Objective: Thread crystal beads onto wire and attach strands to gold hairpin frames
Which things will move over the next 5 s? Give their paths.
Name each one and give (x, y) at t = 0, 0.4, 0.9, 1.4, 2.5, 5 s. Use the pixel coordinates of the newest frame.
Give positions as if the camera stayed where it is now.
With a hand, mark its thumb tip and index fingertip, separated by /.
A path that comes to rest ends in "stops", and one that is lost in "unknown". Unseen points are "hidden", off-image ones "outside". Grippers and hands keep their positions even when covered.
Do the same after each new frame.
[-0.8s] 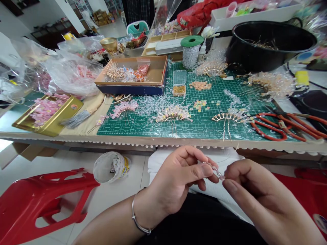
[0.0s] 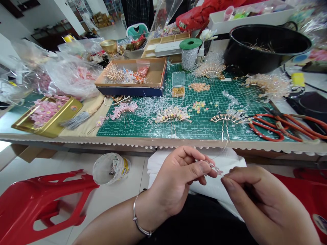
beaded wire sprig with small flowers: (214, 168) (215, 171) (218, 175) (220, 177) (216, 173) (222, 177)
left hand: (215, 167)/(201, 162) (215, 167)/(203, 162) (221, 170)/(206, 162) (226, 174)/(206, 165) (226, 174)/(203, 164) (228, 177)/(214, 171)
right hand: (227, 180)/(224, 182) (227, 179)/(230, 192) (231, 188)/(232, 192) (232, 190)/(236, 199) (227, 184)/(226, 177) unknown

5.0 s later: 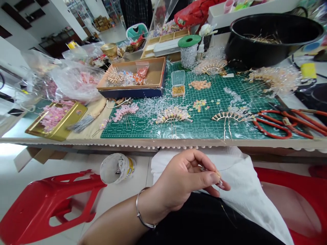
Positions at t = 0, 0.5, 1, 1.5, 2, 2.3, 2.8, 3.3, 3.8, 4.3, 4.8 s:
beaded wire sprig with small flowers: (219, 179) (217, 179) (224, 190) (226, 200) (222, 200) (224, 211) (198, 175) (208, 167) (218, 159) (228, 168) (229, 179)
left hand: (224, 179)/(211, 172) (224, 177)/(210, 171) (235, 187)/(217, 178) (241, 197)/(219, 184) (240, 197)/(220, 184) (247, 209)/(223, 195) (207, 192)/(208, 172) (213, 175)/(211, 142) (239, 182)/(227, 168) (231, 174)/(221, 179) (228, 183)/(226, 193)

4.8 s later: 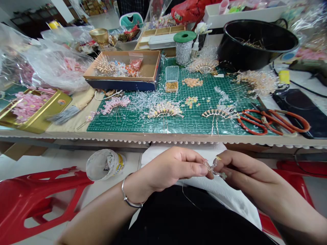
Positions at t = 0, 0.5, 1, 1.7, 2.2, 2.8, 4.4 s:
beaded wire sprig with small flowers: (215, 168) (213, 169) (216, 170) (212, 163) (211, 156) (207, 147) (217, 181)
left hand: (215, 171)/(212, 181) (209, 174)/(210, 179) (208, 181)/(210, 180) (203, 165)/(208, 171) (202, 159)/(209, 159) (211, 151)/(210, 154) (221, 180)/(211, 177)
right hand: (217, 169)/(213, 176) (211, 170)/(211, 175) (216, 177)/(213, 177) (227, 166)/(224, 170) (218, 164)/(213, 167) (219, 167)/(204, 154) (219, 171)/(221, 173)

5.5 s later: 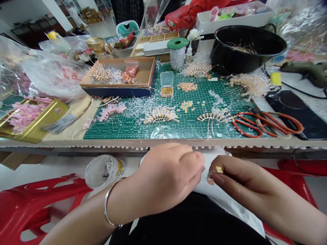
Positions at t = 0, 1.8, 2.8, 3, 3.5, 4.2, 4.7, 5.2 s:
beaded wire sprig with small flowers: (215, 174) hidden (210, 159) (219, 162) (223, 169) (229, 180) (237, 197) (225, 185)
left hand: (199, 167)/(196, 170) (246, 188)/(225, 197) (211, 171)/(209, 175) (215, 180)/(228, 180) (213, 204)/(218, 211) (202, 209)/(212, 205) (201, 179)/(193, 188) (197, 173)/(199, 161)
right hand: (211, 171)/(223, 190) (210, 168)/(215, 183) (213, 160)/(214, 179) (216, 163)/(220, 184) (207, 169)/(217, 192) (225, 154)/(215, 172) (235, 172)/(225, 189) (221, 155)/(216, 178)

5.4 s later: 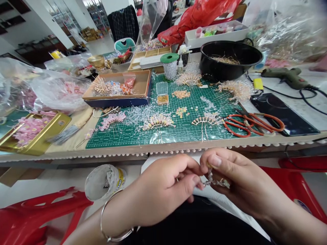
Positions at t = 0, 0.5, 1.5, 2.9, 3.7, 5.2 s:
beaded wire sprig with small flowers: (211, 180) (203, 179) (196, 171) (128, 148) (90, 102) (121, 79)
left hand: (198, 179)/(205, 183) (208, 184)/(203, 187) (200, 172)/(196, 178) (124, 150)/(131, 160) (101, 102)/(107, 103) (128, 87)/(131, 93)
right hand: (206, 156)/(204, 173) (204, 160)/(204, 166) (184, 180)/(196, 192) (125, 113)/(128, 114) (119, 88)/(122, 91) (137, 85)/(139, 89)

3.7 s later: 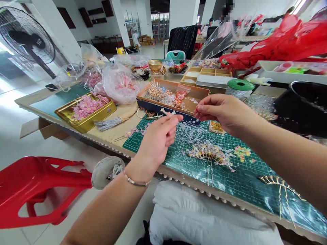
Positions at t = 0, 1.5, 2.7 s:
beaded wire sprig with small flowers: (168, 114) (241, 110) outside
left hand: (182, 119)/(185, 121) (246, 123)/(245, 131) unknown
right hand: (195, 106)/(196, 109) (255, 124)/(245, 126) unknown

